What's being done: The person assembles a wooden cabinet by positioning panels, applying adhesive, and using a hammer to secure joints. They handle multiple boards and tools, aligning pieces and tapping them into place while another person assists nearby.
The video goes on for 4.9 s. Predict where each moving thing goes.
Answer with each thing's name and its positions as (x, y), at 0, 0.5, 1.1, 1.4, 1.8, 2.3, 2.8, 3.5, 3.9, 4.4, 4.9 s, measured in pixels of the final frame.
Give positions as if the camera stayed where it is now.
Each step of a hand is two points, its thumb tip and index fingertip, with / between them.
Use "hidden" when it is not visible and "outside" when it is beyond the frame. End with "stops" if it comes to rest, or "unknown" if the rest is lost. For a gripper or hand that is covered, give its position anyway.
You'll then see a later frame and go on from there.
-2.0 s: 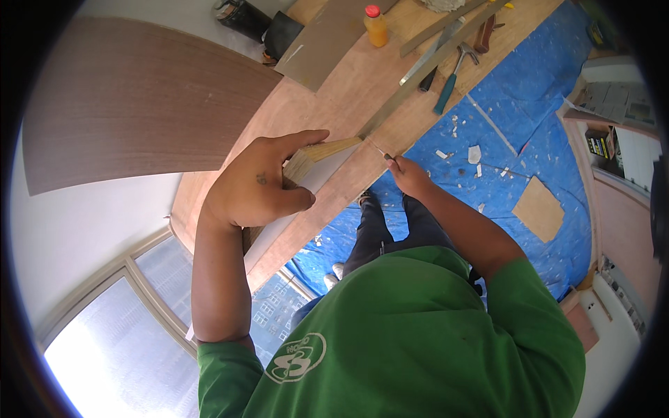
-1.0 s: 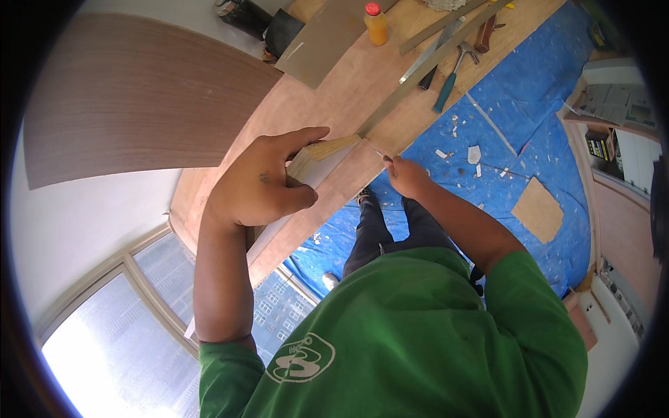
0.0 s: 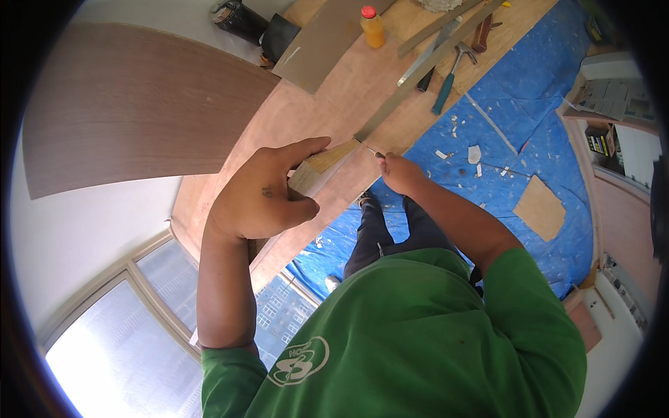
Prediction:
wood-grain laminated cabinet panel: (301, 186) (301, 184) (304, 189) (306, 191) (302, 185) (308, 191) (305, 188) (310, 185) (307, 178) (307, 179) (287, 198)
black and orange utility knife: (383, 158) (393, 169) (384, 159) (383, 158) (392, 166) (382, 155) (383, 160) (417, 168) (431, 177) (476, 140) (513, 39)
left hand: (300, 209)/(321, 148) (304, 208)/(321, 145) (307, 211)/(323, 151) (310, 212)/(325, 154) (302, 214)/(320, 152) (313, 211)/(326, 152) (312, 206)/(323, 147) (309, 211)/(326, 149) (310, 185)/(308, 134) (305, 185)/(297, 156) (300, 201)/(264, 194)
right hand: (380, 159)/(388, 165) (390, 166)/(399, 170) (381, 159)/(389, 166) (379, 160)/(387, 164) (387, 167)/(395, 173) (379, 157)/(387, 163) (382, 164)/(391, 169) (408, 169)/(418, 178) (422, 179)/(433, 183) (471, 122)/(472, 127) (501, 36)/(503, 39)

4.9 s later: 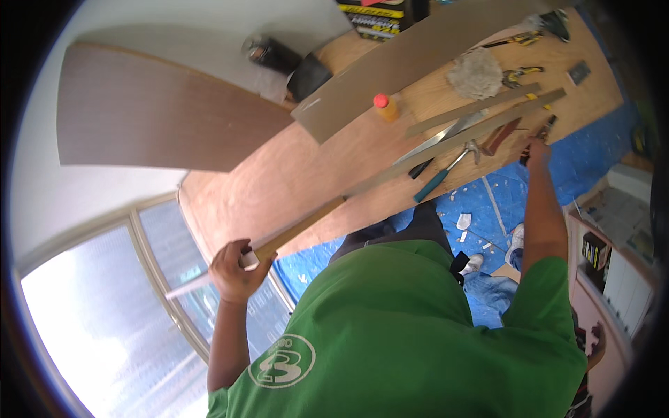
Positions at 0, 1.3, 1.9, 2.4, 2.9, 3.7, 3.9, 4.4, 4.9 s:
long narrow laminate edging strip: (460, 138) (455, 140) (456, 115) stops
left hand: (270, 255)/(246, 244) (285, 268)/(257, 261) (271, 253)/(246, 240) (264, 248)/(242, 235) (264, 245)/(239, 230) (275, 262)/(250, 249) (275, 263)/(251, 251) (263, 273)/(249, 247) (258, 268)/(248, 246)
right hand: (527, 133)/(529, 135) (397, 168)/(392, 159) (397, 160)/(390, 145) (374, 218)/(366, 210) (347, 216)/(342, 201) (440, 187)/(445, 193) (451, 182)/(457, 191) (483, 165)/(486, 168) (456, 166)/(457, 168)

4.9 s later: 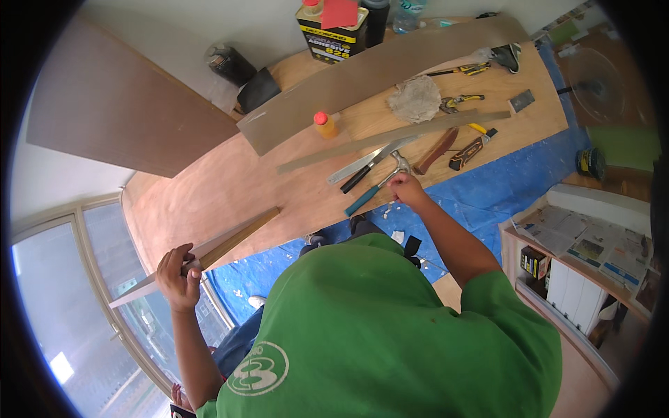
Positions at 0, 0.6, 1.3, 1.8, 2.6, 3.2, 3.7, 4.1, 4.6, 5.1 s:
wood-grain laminated cabinet panel: (204, 252) (204, 253) (205, 253) (205, 254) (196, 258) (180, 281) (171, 288) (160, 287) (162, 285) (157, 280)
black and orange utility knife: (471, 150) (471, 150) (471, 150) (471, 150) (471, 150) (469, 152) (475, 156) (493, 176) (537, 128) (413, 120)
left hand: (197, 266)/(188, 247) (198, 263)/(188, 247) (197, 263)/(188, 247) (197, 258)/(188, 245) (210, 262)/(193, 250) (226, 282)/(205, 272) (224, 274)/(203, 263) (213, 245)/(196, 243) (170, 235)/(177, 224) (202, 252)/(188, 237)
right hand: (388, 184)/(389, 185) (390, 185)/(393, 188) (377, 185)/(379, 189) (389, 190)/(391, 194) (453, 168)/(457, 169) (467, 143)/(471, 152) (477, 143)/(477, 150) (502, 143)/(498, 145) (547, 112)/(540, 108) (454, 74)/(437, 72)

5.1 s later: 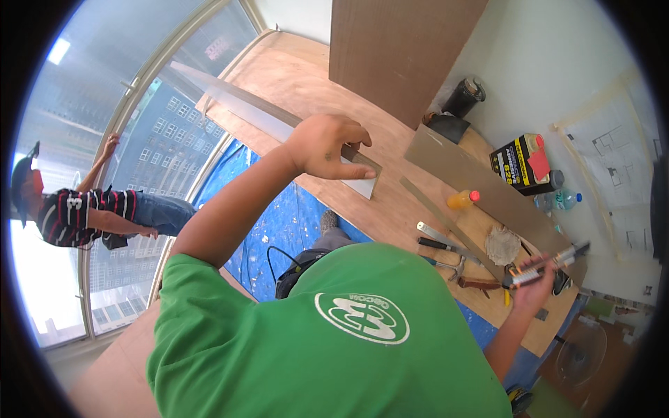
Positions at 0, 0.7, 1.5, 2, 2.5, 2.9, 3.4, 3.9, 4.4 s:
wood-grain laminated cabinet panel: (287, 125) (276, 117) (267, 138) (269, 135) (268, 142) (268, 145) (269, 140) (266, 150) (265, 146)
black and orange utility knife: (540, 269) (380, 143) (316, 133) (312, 131) (316, 133) (336, 141) (365, 161) (385, 165) (306, 128)
left hand: (367, 172)/(362, 147) (316, 178)/(344, 171) (330, 191)/(352, 189) (346, 165)/(353, 178) (345, 172)/(357, 179) (341, 179)/(360, 181) (343, 164)/(358, 171) (332, 194)/(354, 193) (335, 187)/(352, 192)
right hand: (551, 264)/(544, 254) (397, 186)/(397, 198) (317, 159)/(323, 170) (311, 155)/(319, 170) (318, 161)/(328, 175) (345, 178)/(358, 193) (382, 201)/(395, 215) (403, 205)/(413, 217) (307, 152)/(315, 165)

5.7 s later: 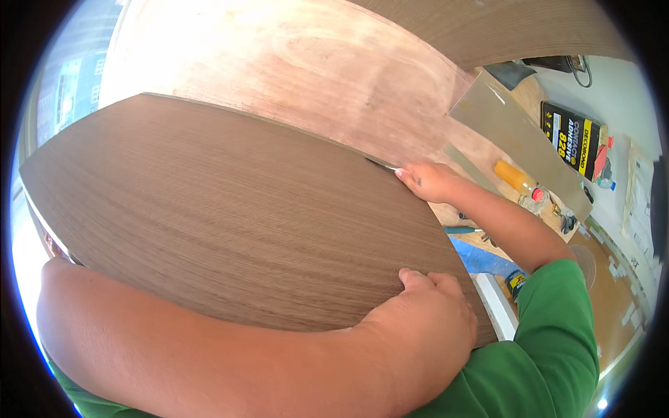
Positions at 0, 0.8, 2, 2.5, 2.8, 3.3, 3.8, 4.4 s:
wood-grain laminated cabinet panel: (246, 214) (246, 212) (251, 217) (250, 217) (254, 213) (191, 183) (174, 230) (141, 215)
black and orange utility knife: (402, 172) (449, 189) (408, 174) (445, 194) (455, 199) (444, 195) (462, 228) (437, 112)
left hand: (430, 355)/(442, 320) (394, 360)/(437, 310) (422, 355)/(441, 313) (424, 349)/(442, 311) (411, 344)/(438, 305) (408, 331)/(421, 308) (358, 307)/(356, 267) (172, 274)/(124, 248)
right hand: (398, 172)/(411, 181) (440, 189)/(446, 196) (403, 173)/(416, 181) (441, 194)/(451, 200) (454, 199)/(460, 207) (452, 215)/(445, 226) (465, 201)/(453, 214) (424, 107)/(436, 134)

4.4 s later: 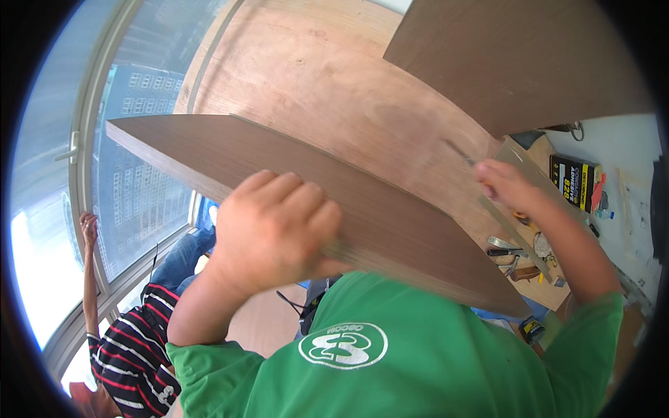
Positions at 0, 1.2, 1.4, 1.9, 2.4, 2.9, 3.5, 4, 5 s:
wood-grain laminated cabinet panel: (334, 204) (243, 168) (245, 169) (244, 173) (244, 175) (245, 176) (247, 174) (276, 165) (311, 182)
black and orange utility knife: (483, 170) (328, 156) (357, 168) (411, 195) (349, 159) (301, 142) (363, 171) (398, 191) (454, 204)
left hand: (340, 255)/(313, 225) (345, 203)/(318, 198) (347, 200)/(318, 197) (341, 210)/(311, 204) (338, 212)/(310, 211) (343, 209)/(314, 210) (342, 209)/(318, 210) (338, 205)/(324, 217) (359, 257)/(337, 236)
right hand: (477, 167)/(481, 185) (323, 152)/(342, 166) (352, 165)/(373, 179) (408, 191)/(425, 203) (344, 157)/(362, 171) (297, 138)/(312, 151) (359, 167)/(380, 186) (395, 186)/(411, 204) (445, 202)/(457, 216)

